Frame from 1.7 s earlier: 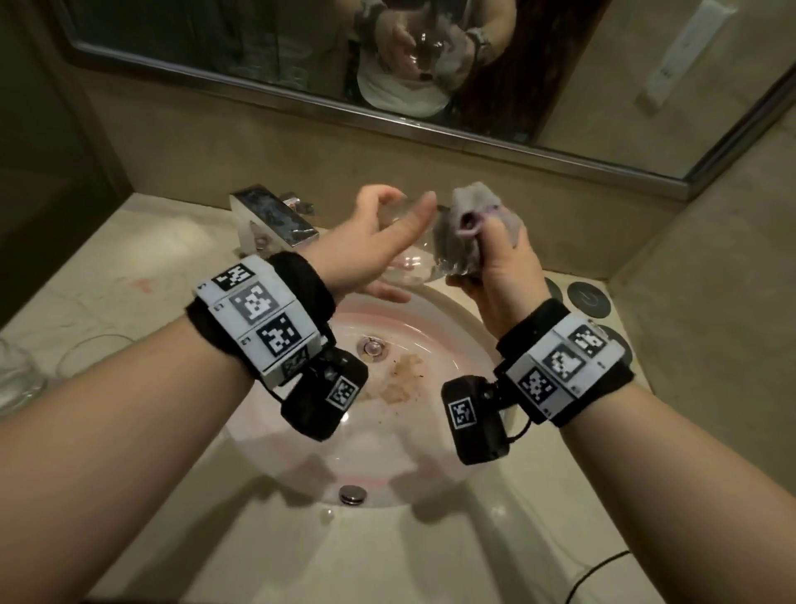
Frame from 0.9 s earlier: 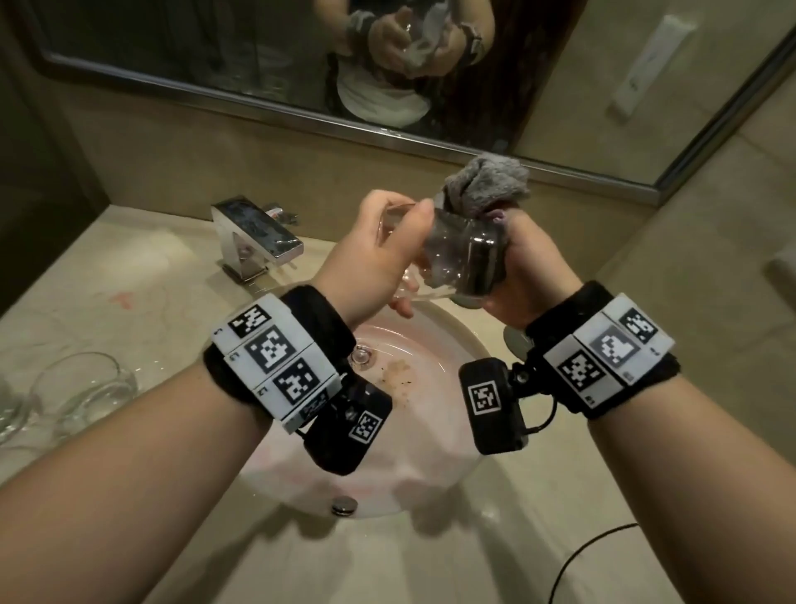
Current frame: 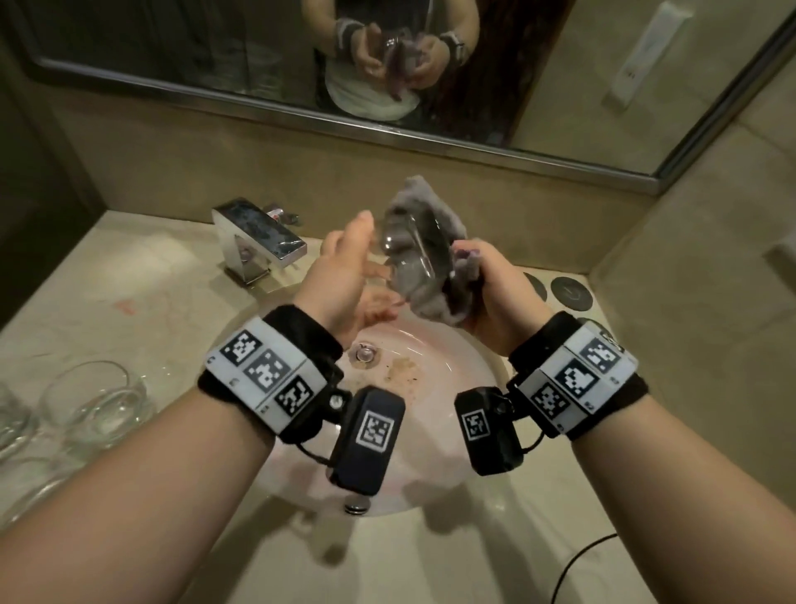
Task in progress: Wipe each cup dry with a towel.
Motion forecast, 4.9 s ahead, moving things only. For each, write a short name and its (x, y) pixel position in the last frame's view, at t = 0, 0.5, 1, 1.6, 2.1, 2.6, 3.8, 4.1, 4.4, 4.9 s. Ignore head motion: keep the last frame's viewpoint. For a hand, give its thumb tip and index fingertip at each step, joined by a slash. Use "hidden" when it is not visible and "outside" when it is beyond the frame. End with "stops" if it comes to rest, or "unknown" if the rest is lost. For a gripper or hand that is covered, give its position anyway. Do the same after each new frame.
clear glass cup: (414, 253) (392, 259) (393, 290) (412, 280) (450, 322) (535, 343) (560, 393) stops
clear glass cup: (31, 491) (31, 491) (31, 491) (31, 491) (31, 491) (31, 491) (31, 491) (31, 491) (58, 468) (99, 433)
purple and gray towel: (433, 249) (435, 279) (369, 240) (451, 317) (572, 363) (614, 366) (636, 336) (479, 335) (316, 371) (213, 435)
left hand: (366, 212)/(377, 235) (408, 279)/(389, 224) (414, 302)/(399, 267) (425, 290)/(405, 235) (463, 312)/(436, 285) (557, 354)/(534, 303) (553, 369)/(534, 324) (381, 348)/(356, 316) (118, 430)/(68, 395) (77, 524)/(57, 527)
right hand: (444, 242)/(414, 263) (445, 244)/(405, 266) (382, 221)/(363, 249) (438, 265)/(422, 297) (585, 334)/(570, 342) (617, 346)/(610, 354) (636, 324)/(630, 337) (477, 332)/(477, 349) (314, 377)/(313, 396) (215, 436)/(199, 459)

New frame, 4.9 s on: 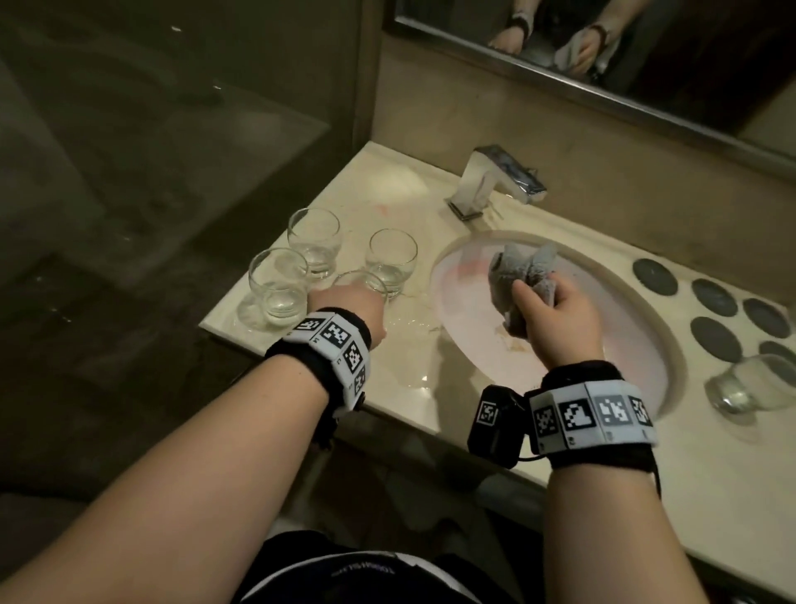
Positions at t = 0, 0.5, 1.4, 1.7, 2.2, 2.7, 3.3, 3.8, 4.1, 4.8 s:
clear glass cup: (359, 288) (449, 276) (575, 245) (579, 244) (582, 251) (585, 256) (586, 218) (591, 204) hidden hidden
purple and gray towel: (522, 280) (582, 275) (720, 198) (646, 213) (646, 192) (673, 177) (656, 189) (681, 172) (673, 175) (674, 156)
left hand: (381, 324)/(368, 322) (474, 261)/(473, 273) (584, 214)/(597, 217) (607, 209)/(635, 212) (595, 207)/(612, 200) (598, 201)/(623, 202) (634, 189)/(639, 179) (613, 137)/(644, 164) (660, 126)/(666, 141) (638, 112)/(678, 142)
right hand: (516, 284)/(512, 291) (585, 261)/(572, 273) (726, 177)/(733, 177) (703, 151)/(647, 170) (679, 184)/(674, 160) (719, 130)/(716, 139) (675, 160)/(685, 130) (696, 157)/(694, 127) (714, 123)/(702, 126) (687, 151)/(695, 113)

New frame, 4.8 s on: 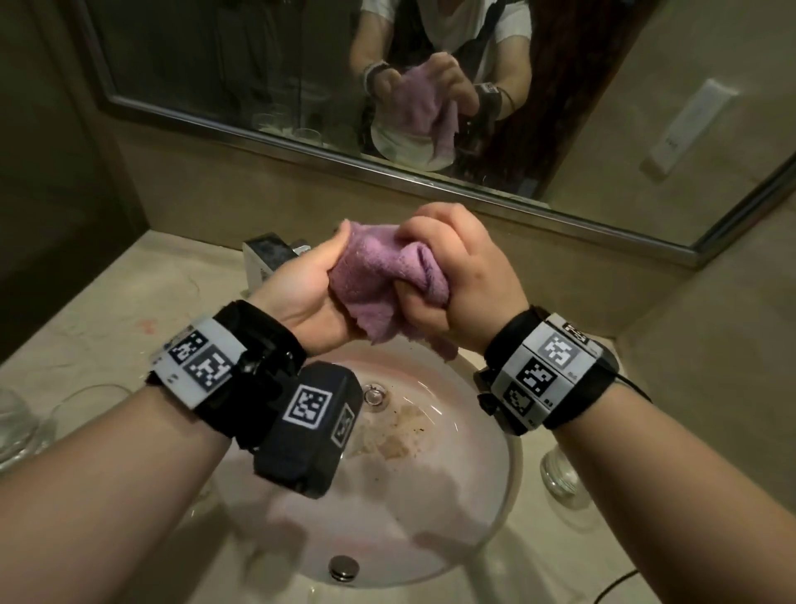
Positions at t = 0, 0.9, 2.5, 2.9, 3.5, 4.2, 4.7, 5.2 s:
clear glass cup: hidden (389, 246) hidden (376, 266) (407, 268) (414, 244) (412, 228) (438, 221)
purple and gray towel: (386, 278) (424, 246) (380, 279) (393, 260) (412, 234) (420, 208) (422, 237) (452, 222)
left hand: (349, 220)/(412, 244) (366, 214)/(398, 217) (372, 254)/(390, 254) (396, 228)/(359, 201) (380, 266)/(388, 262) (419, 199)/(443, 235) (462, 229)/(410, 200) (465, 197)/(404, 163)
right hand: (395, 273)/(398, 224) (440, 193)/(428, 189) (386, 197)/(371, 200) (436, 190)/(390, 207) (478, 162)/(391, 189) (488, 159)/(414, 189) (485, 152)/(451, 173) (514, 154)/(432, 192)

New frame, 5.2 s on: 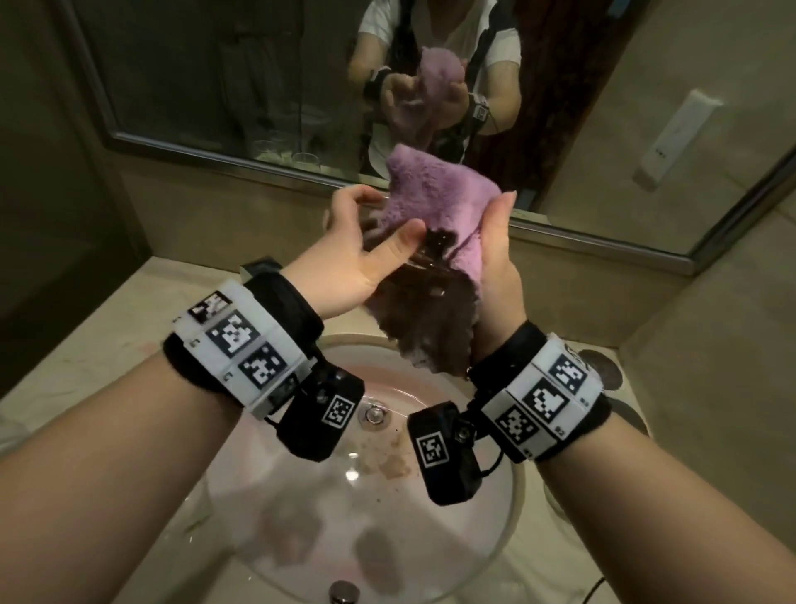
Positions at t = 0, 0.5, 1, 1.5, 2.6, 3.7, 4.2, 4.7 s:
clear glass cup: (420, 243) (387, 276) (363, 294) (349, 287) (332, 268) (373, 276) (377, 285) (346, 353)
purple and gray towel: (435, 243) (403, 257) (436, 266) (386, 277) (362, 260) (388, 283) (383, 295) (344, 370)
left hand: (439, 222)/(387, 188) (422, 290)/(372, 216) (386, 330)/(358, 259) (368, 330)/(360, 259) (315, 268)/(324, 249) (359, 273)/(358, 239) (351, 256)/(346, 255) (306, 313)/(353, 361)
right hand: (490, 177)/(416, 214) (440, 218)/(415, 228) (441, 256)/(411, 228) (394, 277)/(352, 233) (371, 203)/(349, 224) (352, 329)/(351, 292) (345, 324)/(356, 303) (336, 391)/(326, 369)

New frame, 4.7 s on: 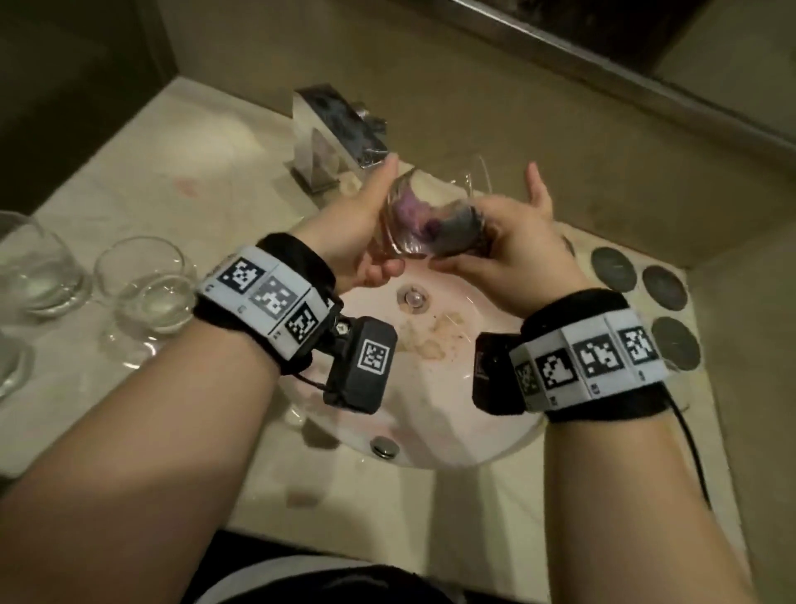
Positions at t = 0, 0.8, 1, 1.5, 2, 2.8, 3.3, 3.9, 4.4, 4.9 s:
clear glass cup: (435, 208) (434, 210) (443, 193) (438, 199) (439, 211) (498, 164) (555, 115) (577, 84) (586, 69) (572, 77)
purple and gray towel: (438, 224) (436, 230) (452, 217) (441, 225) (450, 236) (520, 185) (580, 151) (598, 121) (612, 102) (596, 93)
left hand: (392, 149)/(432, 224) (395, 157)/(407, 174) (431, 147)/(419, 139) (390, 134)/(406, 179) (371, 109)/(428, 211) (472, 99)/(466, 89) (552, 62)/(525, 23) (581, 46)/outside (577, 20)/outside outside/(527, 43)
right hand: (421, 250)/(419, 219) (399, 257)/(399, 217) (415, 250)/(429, 210) (399, 259)/(397, 201) (417, 277)/(412, 215) (479, 217)/(462, 188) (550, 154)/(506, 129) (592, 86)/(534, 90) (566, 119)/(549, 90) (546, 126)/(552, 86)

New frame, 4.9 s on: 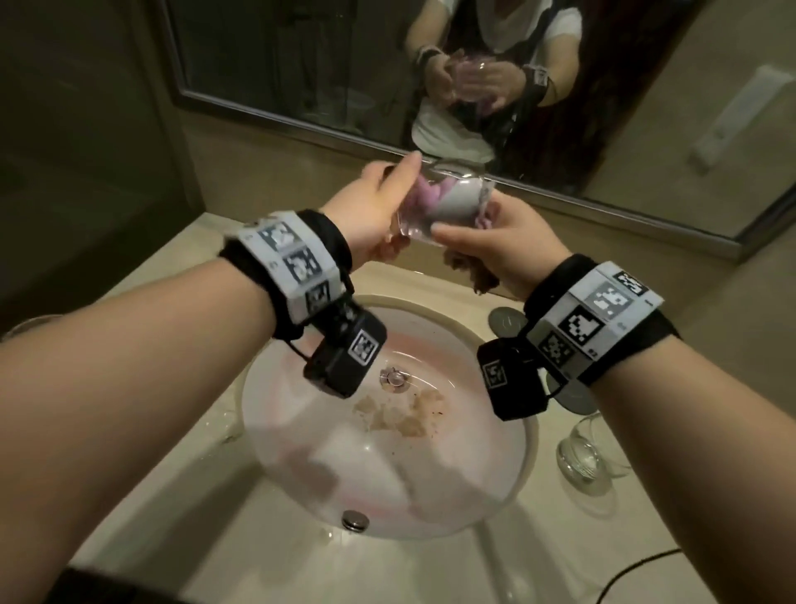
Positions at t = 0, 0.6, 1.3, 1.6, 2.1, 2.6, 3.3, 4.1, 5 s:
clear glass cup: (442, 203) (441, 200) (441, 202) (429, 208) (462, 205) (454, 210) (453, 202) (420, 222) (418, 224)
purple and gray towel: (454, 212) (454, 208) (455, 216) (436, 207) (483, 215) (471, 219) (472, 214) (475, 194) (469, 205)
left hand: (416, 153)/(417, 184) (405, 161)/(414, 181) (407, 158)/(413, 154) (395, 146)/(429, 198) (445, 176)/(437, 157) (434, 168)/(424, 170) (438, 190)/(433, 154) (377, 183)/(402, 225) (412, 208)/(398, 188)
right hand: (425, 233)/(427, 209) (426, 237)/(431, 218) (451, 191)/(425, 222) (403, 259)/(404, 219) (457, 213)/(440, 215) (442, 233)/(440, 223) (454, 213)/(444, 214) (468, 204)/(459, 149) (460, 178)/(442, 189)

